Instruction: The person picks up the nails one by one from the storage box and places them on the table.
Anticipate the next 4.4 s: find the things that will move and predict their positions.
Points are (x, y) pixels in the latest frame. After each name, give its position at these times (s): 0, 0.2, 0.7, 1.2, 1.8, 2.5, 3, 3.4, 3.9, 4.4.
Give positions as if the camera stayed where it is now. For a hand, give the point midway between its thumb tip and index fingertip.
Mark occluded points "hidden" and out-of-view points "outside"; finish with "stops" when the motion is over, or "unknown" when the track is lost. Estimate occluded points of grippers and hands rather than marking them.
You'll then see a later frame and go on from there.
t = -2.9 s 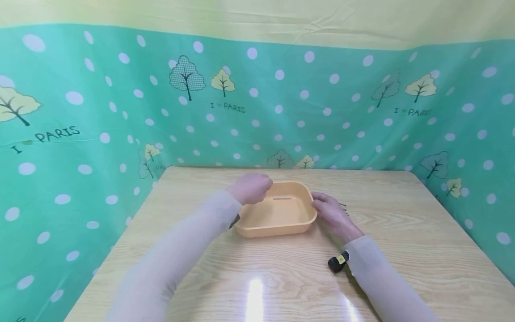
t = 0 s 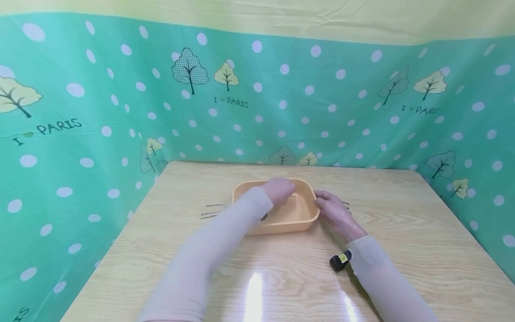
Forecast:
thin dark metal nail: (292, 196) (292, 193) (286, 191) (275, 195) (260, 199) (238, 209) (225, 214) (216, 219) stops
left hand: (285, 198) (284, 195) (279, 191) (267, 194) (251, 199) (227, 212) (214, 217) (210, 221) stops

